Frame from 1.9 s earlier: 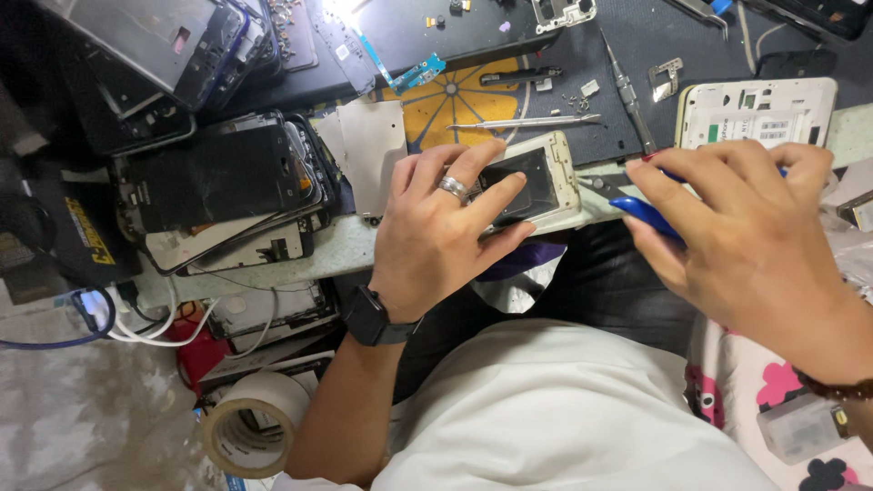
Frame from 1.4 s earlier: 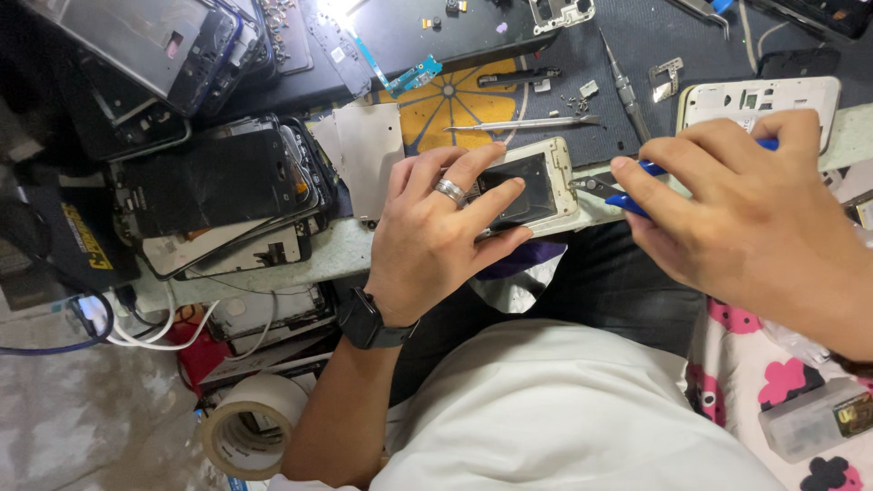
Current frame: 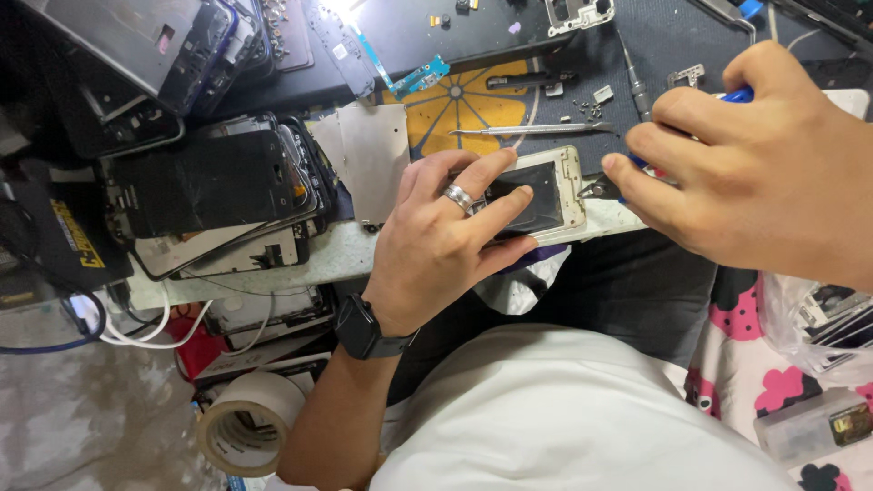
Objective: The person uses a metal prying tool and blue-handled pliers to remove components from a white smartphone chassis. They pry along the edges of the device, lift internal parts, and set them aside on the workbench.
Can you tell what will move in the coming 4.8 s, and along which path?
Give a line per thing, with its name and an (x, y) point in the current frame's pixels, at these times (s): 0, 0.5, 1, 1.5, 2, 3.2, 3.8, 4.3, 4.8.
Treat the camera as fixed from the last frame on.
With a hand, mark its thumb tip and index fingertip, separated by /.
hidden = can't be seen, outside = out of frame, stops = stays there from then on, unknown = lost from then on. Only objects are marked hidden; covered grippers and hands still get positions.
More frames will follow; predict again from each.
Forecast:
blue-handled cutting pliers: (637, 164) (628, 191) (640, 225) (639, 202) (642, 196) (628, 182) (627, 185) (629, 176) (641, 197)
right hand: (643, 190)/(623, 158) (656, 210)/(631, 167) (636, 237)/(640, 190) (642, 223)/(629, 169) (651, 214)/(636, 163) (638, 196)/(620, 152) (638, 200)/(620, 157) (653, 181)/(615, 152) (651, 212)/(677, 186)

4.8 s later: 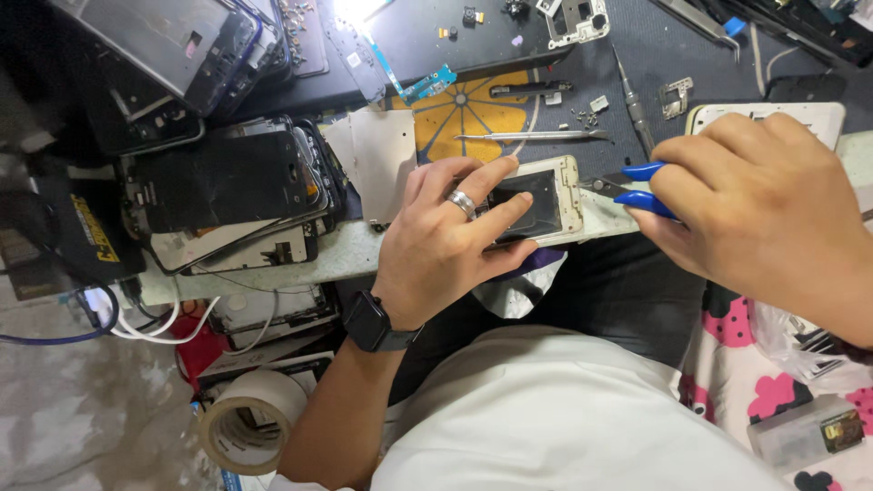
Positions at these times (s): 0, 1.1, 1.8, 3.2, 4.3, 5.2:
blue-handled cutting pliers: (638, 198) (628, 212) (622, 212) (636, 194) stops
right hand: (648, 212)/(673, 187) (618, 223)/(631, 191) (609, 219)/(624, 198) (638, 205)/(629, 166) (625, 208)/(625, 173) (631, 207)/(626, 174)

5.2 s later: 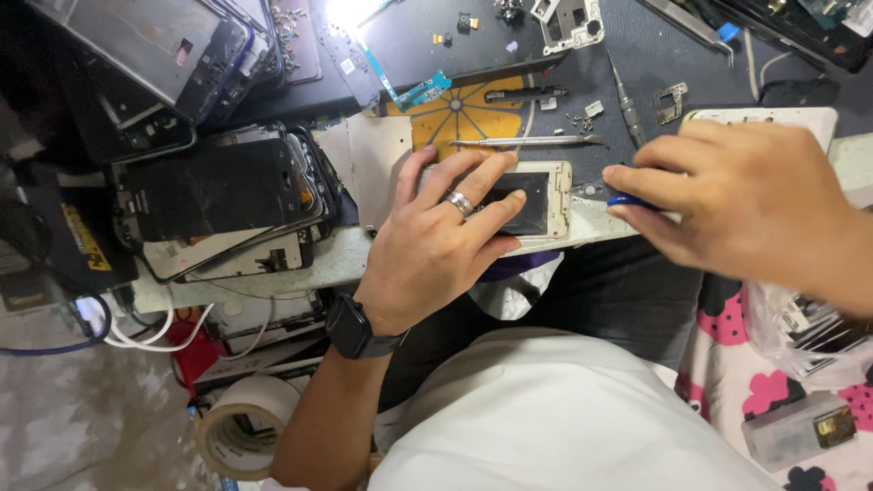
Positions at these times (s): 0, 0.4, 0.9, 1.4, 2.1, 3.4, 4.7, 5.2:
blue-handled cutting pliers: (625, 199) (628, 226) (625, 214) (617, 210) (613, 206) (631, 238) (615, 214) (605, 208)
left hand: (510, 249)/(517, 202) (520, 250)/(522, 206) (541, 260)/(525, 220) (543, 256)/(522, 218) (541, 254)/(520, 216) (534, 247)/(517, 209) (523, 238)/(508, 200) (523, 241)/(508, 203)
right hand: (625, 208)/(619, 175) (618, 239)/(635, 203) (619, 228)/(648, 202) (611, 224)/(613, 179) (609, 222)/(611, 180) (623, 247)/(648, 229) (635, 224)/(614, 195) (637, 213)/(613, 187)

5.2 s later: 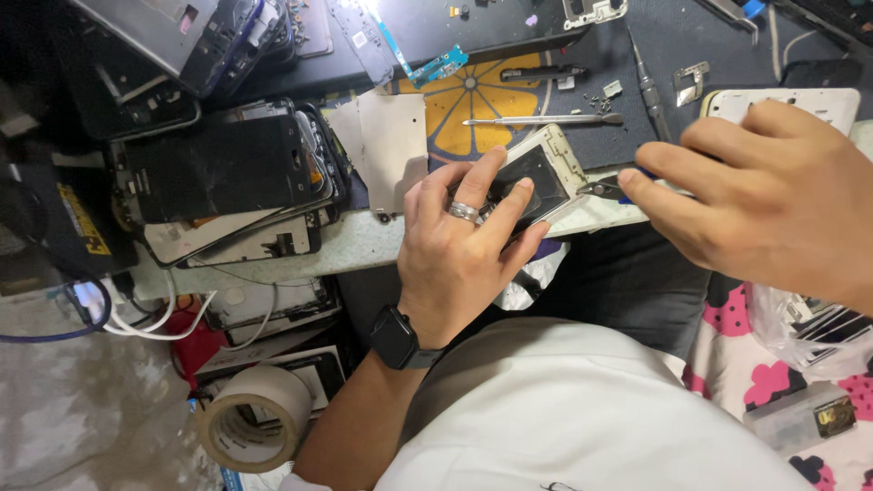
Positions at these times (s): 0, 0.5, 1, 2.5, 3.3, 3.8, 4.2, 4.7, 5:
white smartphone chassis with black battery bay: (532, 177) (539, 176) (546, 172) stops
blue-handled cutting pliers: (623, 192) (644, 232) (640, 214) (631, 200) (640, 204) (632, 181) (632, 177) (622, 176) (629, 181)
left hand: (538, 225)/(524, 186) (552, 226)/(545, 200) (545, 226)/(538, 214) (541, 220)/(546, 200) (553, 220)/(546, 210) stops
right hand: (656, 198)/(633, 170) (638, 247)/(654, 205) (652, 234)/(648, 191) (648, 221)/(644, 190) (646, 217)/(636, 176) (639, 208)/(626, 180) (656, 210)/(621, 173) (655, 202)/(621, 168) (634, 207)/(618, 171)

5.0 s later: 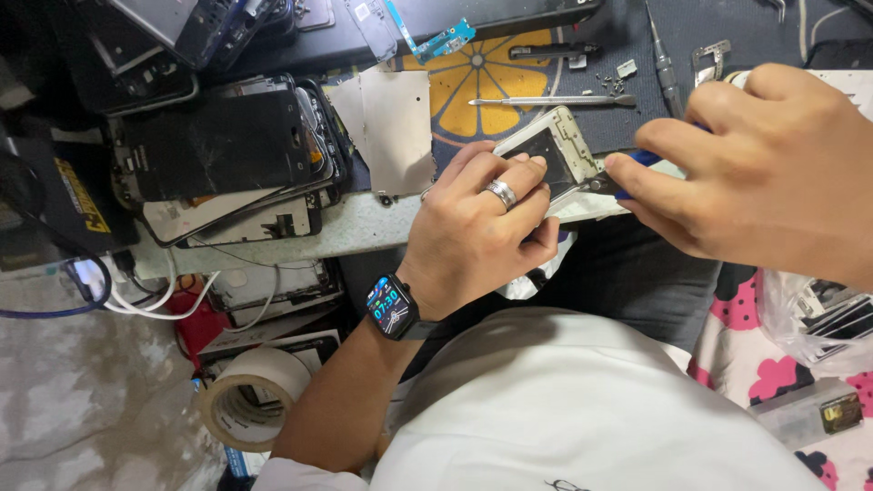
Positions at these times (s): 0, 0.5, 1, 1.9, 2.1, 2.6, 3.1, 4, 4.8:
white smartphone chassis with black battery bay: (547, 158) (550, 157) (559, 166) (570, 210) (574, 203) (566, 197) (567, 200) (570, 201) (561, 198)
blue-handled cutting pliers: (633, 168) (644, 205) (642, 219) (649, 228) (627, 236) (632, 213) (614, 173) (598, 153) (591, 161)
left hand: (545, 214)/(541, 198) (549, 204)/(546, 192) (561, 211)/(555, 195) (540, 201)/(533, 146) (547, 202)/(515, 133) (530, 151)/(518, 123) (523, 156)/(512, 130) (524, 156)/(510, 131) (522, 155)/(511, 138)
right hand: (638, 195)/(623, 158) (630, 213)/(638, 183) (622, 226)/(633, 194) (630, 235)/(657, 193) (609, 248)/(626, 199) (616, 225)/(623, 178) (601, 188)/(614, 125) (602, 175)/(594, 119) (590, 180)/(593, 130)

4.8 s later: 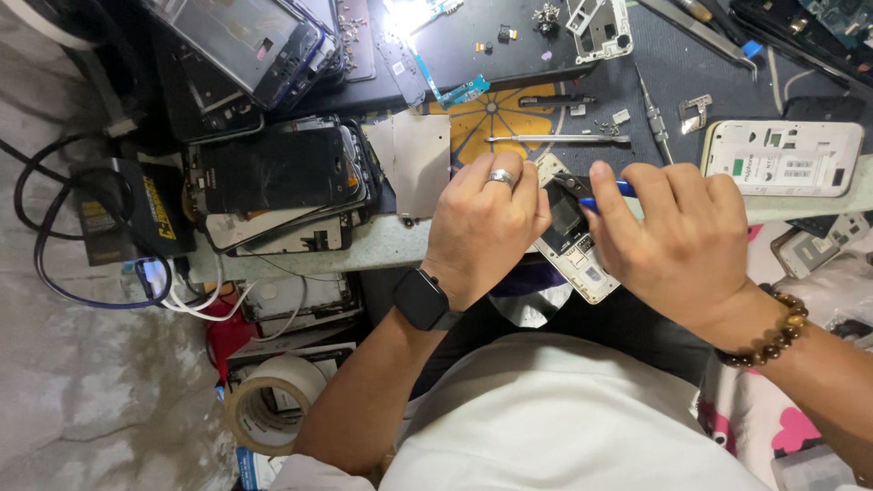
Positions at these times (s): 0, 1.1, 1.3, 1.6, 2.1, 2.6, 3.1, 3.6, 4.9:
right hand: (597, 214)/(599, 171) (587, 215)/(594, 175) (590, 216)/(599, 177) (589, 210)/(591, 173) (583, 213)/(587, 176) (588, 201)/(600, 171) (596, 218)/(602, 178) (583, 210)/(586, 174) (603, 211)/(601, 194)

